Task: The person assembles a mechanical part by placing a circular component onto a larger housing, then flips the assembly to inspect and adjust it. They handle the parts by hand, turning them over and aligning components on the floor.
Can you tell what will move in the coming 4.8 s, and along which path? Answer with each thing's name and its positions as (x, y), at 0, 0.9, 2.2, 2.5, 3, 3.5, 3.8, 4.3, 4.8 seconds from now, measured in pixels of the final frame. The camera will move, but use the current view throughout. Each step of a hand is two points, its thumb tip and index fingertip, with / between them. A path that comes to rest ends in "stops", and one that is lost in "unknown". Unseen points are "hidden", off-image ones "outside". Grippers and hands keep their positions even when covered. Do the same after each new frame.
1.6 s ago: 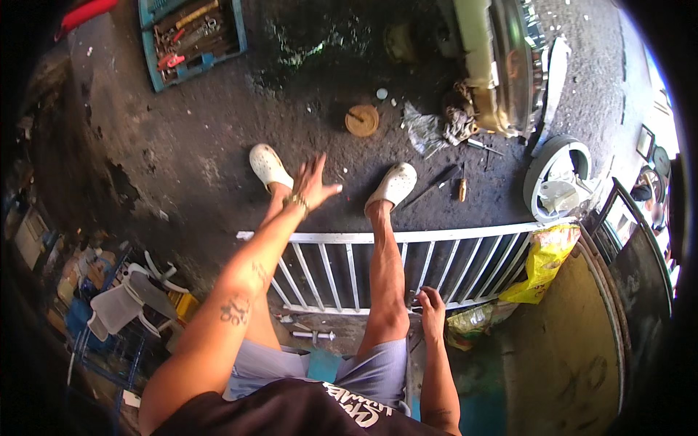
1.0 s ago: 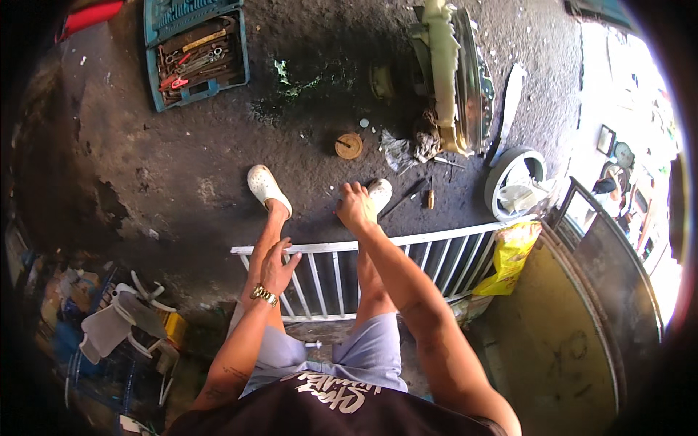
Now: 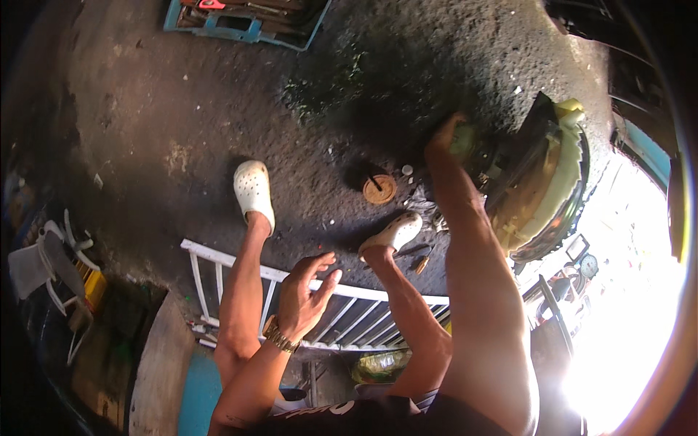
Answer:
cream round housing with metal bracket and gearbox: (529, 174) (539, 217) (439, 229) (387, 205) (386, 201) (414, 257) (423, 275) (402, 250) (401, 272)
left hand: (338, 274)/(330, 255) (342, 285)/(335, 276) (117, 343)/(110, 336) (85, 337)/(83, 333) (90, 289)/(91, 270) (220, 351)/(216, 321) (367, 273)/(423, 233) (380, 226)/(434, 183) (393, 265)/(457, 231)
right hand: (447, 139)/(451, 126) (554, 210)/(562, 171) (464, 323)/(524, 281) (390, 279)/(451, 245) (356, 242)/(417, 210) (333, 280)/(397, 279) (261, 332)/(274, 316) (263, 316)/(268, 300) (239, 293)/(246, 274)

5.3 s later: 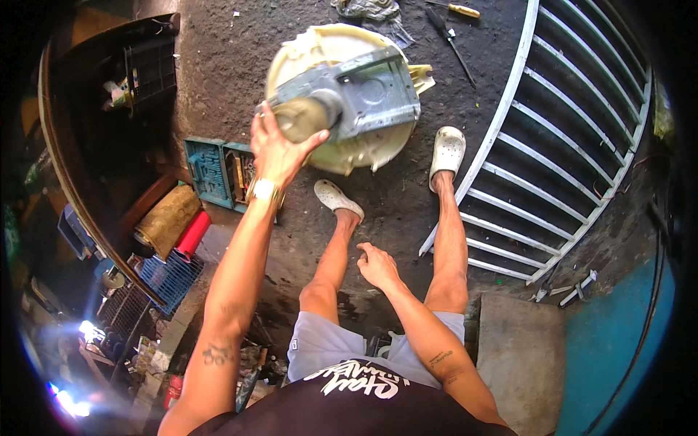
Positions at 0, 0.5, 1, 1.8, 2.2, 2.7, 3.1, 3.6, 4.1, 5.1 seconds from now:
cream round housing with metal bracket and gearbox: (342, 98) (346, 98) (348, 100) (213, 91) (234, 97) (371, 81) (375, 79) (355, 74) (245, 69) (156, 129)
left hand: (318, 136)/(257, 102) (328, 150)/(286, 108) (304, 132)/(265, 88) (165, 91)/(174, 85) (176, 103)/(182, 96) (330, 107)/(294, 94) (342, 112)/(296, 72) (299, 103)/(267, 69) (200, 77)/(178, 78) (323, 144)/(307, 85)
right hand: (363, 260)/(362, 246) (363, 253)/(363, 239) (360, 255)/(360, 240) (408, 277)/(408, 254) (418, 268)/(417, 244) (421, 249)/(424, 224) (409, 229)/(414, 210) (390, 219)/(395, 205) (373, 216)/(377, 203) (564, 265)/(561, 257)

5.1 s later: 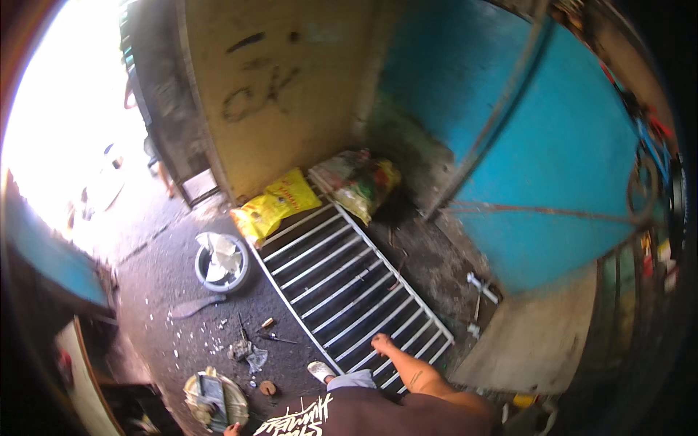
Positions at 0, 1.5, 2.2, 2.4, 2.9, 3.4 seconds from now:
left hand: (249, 384)/(242, 382) (396, 388)/(394, 376) (539, 423)/(543, 415) (575, 403)/(579, 396) unknown
right hand: (369, 342)/(370, 341) outside outside outside unknown

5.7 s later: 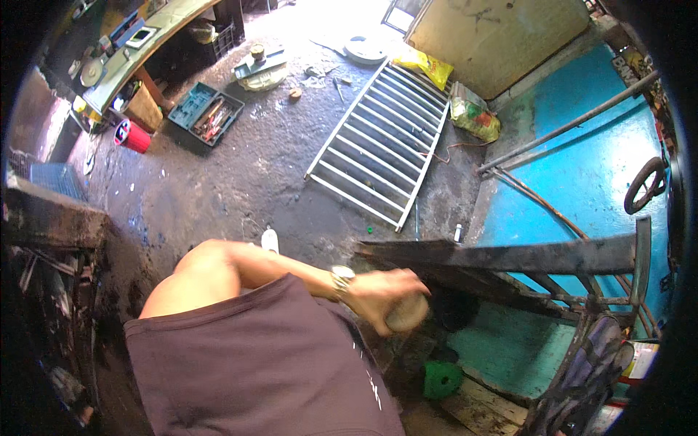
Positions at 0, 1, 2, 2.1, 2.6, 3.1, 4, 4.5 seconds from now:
rusty round slotted metal weight: (407, 312) (258, 81) (296, 88) (295, 93) stops
left hand: (383, 330)/(427, 290) (267, 87)/(249, 75) (304, 89)/(288, 87) (302, 94)/(286, 91) (303, 103)/(286, 93) stops

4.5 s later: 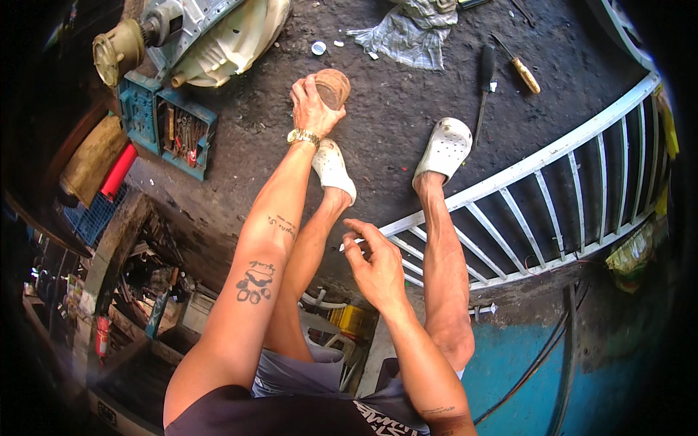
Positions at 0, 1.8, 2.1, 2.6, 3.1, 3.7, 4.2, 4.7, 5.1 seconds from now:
rusty round slotted metal weight: (330, 88) (323, 99) (323, 75) (326, 91) (320, 80) (323, 67) (324, 81) (329, 84) (333, 78)
left hand: (340, 108)/(314, 74) (347, 82)/(330, 85) (350, 60)/(330, 62) (351, 77)/(330, 85) (349, 67)/(333, 67) (351, 50)/(326, 58) (321, 52)/(329, 73) (313, 62)/(329, 83) (346, 108)/(315, 63)
right hand: (349, 242)/(349, 222) (355, 250)/(357, 222) (360, 242)/(360, 215) (352, 239)/(354, 210) (346, 239)/(347, 212) (353, 237)/(353, 211) (349, 237)/(350, 211) (345, 231)/(348, 211) (341, 230)/(345, 212)

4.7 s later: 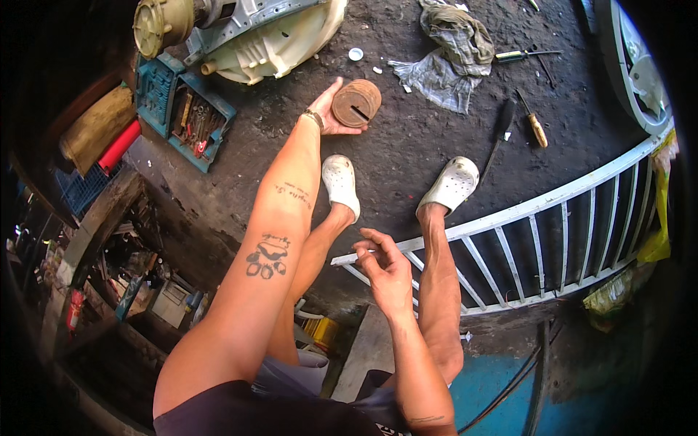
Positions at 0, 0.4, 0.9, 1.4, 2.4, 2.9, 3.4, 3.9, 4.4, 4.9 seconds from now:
cream round housing with metal bracket and gearbox: (249, 31) (249, 31) (249, 31) (249, 31) (258, 2) (221, 179) (202, 346) outside (303, 342) (184, 335)
left hand: (345, 81)/(354, 104) (369, 132)/(349, 84) (366, 121)/(361, 81) (368, 129)/(340, 66) (185, 33)/(149, 5) (133, 288)/(53, 220) unknown
right hand: (360, 251)/(363, 232) (355, 249)/(359, 232) (353, 251)/(358, 233) (361, 242)/(364, 226) (329, 214)/(335, 199) (491, 335)/(498, 321) (404, 382)/(408, 377) (319, 369)/(318, 365) (378, 409)/(385, 405) (396, 401)/(404, 397)

